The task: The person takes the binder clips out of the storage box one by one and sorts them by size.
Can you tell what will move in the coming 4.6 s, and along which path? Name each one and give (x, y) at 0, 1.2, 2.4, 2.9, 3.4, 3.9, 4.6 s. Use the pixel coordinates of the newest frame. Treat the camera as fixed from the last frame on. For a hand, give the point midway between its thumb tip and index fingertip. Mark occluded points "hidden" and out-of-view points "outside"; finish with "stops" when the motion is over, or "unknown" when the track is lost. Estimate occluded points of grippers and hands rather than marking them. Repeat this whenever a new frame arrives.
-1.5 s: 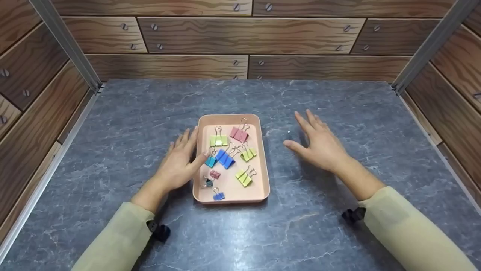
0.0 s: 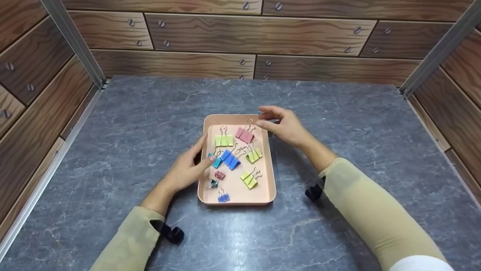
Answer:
large pink binder clip: (244, 135) (244, 136) (270, 124) (282, 127) stops
right hand: (265, 121) (254, 126) (279, 110) (288, 115) stops

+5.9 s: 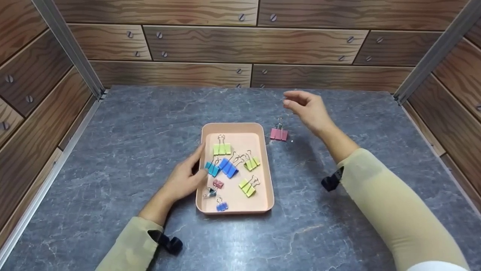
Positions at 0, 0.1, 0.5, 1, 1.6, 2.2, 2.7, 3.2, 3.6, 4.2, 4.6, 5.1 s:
large yellow-green binder clip: (222, 149) (222, 149) (222, 149) (222, 149) (222, 149) (222, 149) (221, 149) (221, 148) (222, 145) (229, 136) (244, 130) (270, 123)
right hand: (289, 104) (285, 104) (265, 108) (245, 122) (233, 136) (231, 140) (231, 142) (231, 141) (232, 138) (239, 130) (252, 123) (277, 116)

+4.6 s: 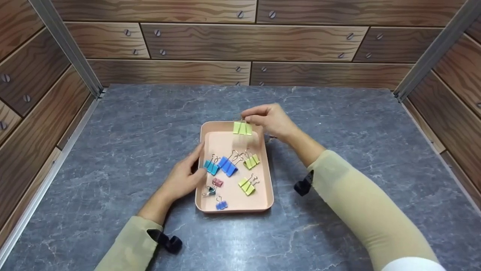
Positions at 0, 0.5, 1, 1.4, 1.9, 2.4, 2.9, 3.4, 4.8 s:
large yellow-green binder clip: (243, 128) (269, 121) (292, 118) (300, 123) (301, 131) (299, 132) (299, 133) (297, 133) (295, 133)
right hand: (251, 121) (277, 114) (299, 111) (309, 116) (308, 123) (306, 126) (305, 126) (303, 125) (277, 121)

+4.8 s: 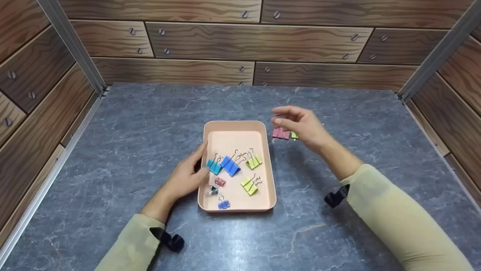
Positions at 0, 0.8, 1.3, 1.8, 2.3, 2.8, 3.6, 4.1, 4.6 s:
large blue binder clip: (231, 166) (231, 166) (231, 166) (231, 166) (231, 166) (230, 166) (232, 164) (236, 161) (245, 150)
right hand: (280, 121) (252, 144) (249, 152) (247, 157) (246, 160) (246, 161) (246, 158) (248, 152) (255, 137)

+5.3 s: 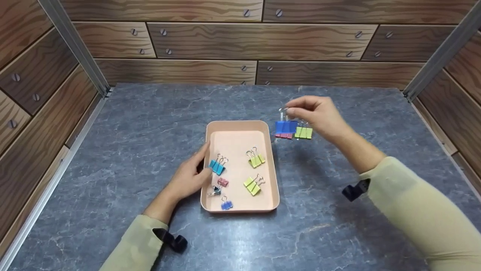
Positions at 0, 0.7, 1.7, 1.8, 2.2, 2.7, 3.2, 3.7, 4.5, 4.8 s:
large blue binder clip: (286, 127) (320, 121) (324, 130) (324, 131) stops
right hand: (292, 114) (326, 107) (333, 117) (332, 118) (332, 120) (331, 121) (332, 121) (336, 106) (265, 127) (245, 140)

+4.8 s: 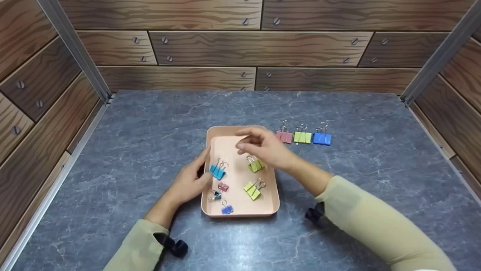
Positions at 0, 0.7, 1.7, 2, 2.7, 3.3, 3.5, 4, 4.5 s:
medium teal binder clip: (217, 172) (217, 172) (217, 173) (217, 172) (220, 167) (251, 143) (264, 139) (283, 143) (288, 149)
right hand: (245, 145) (229, 162) (228, 166) (227, 166) (231, 161) (260, 137) (273, 133) (292, 135) (295, 141)

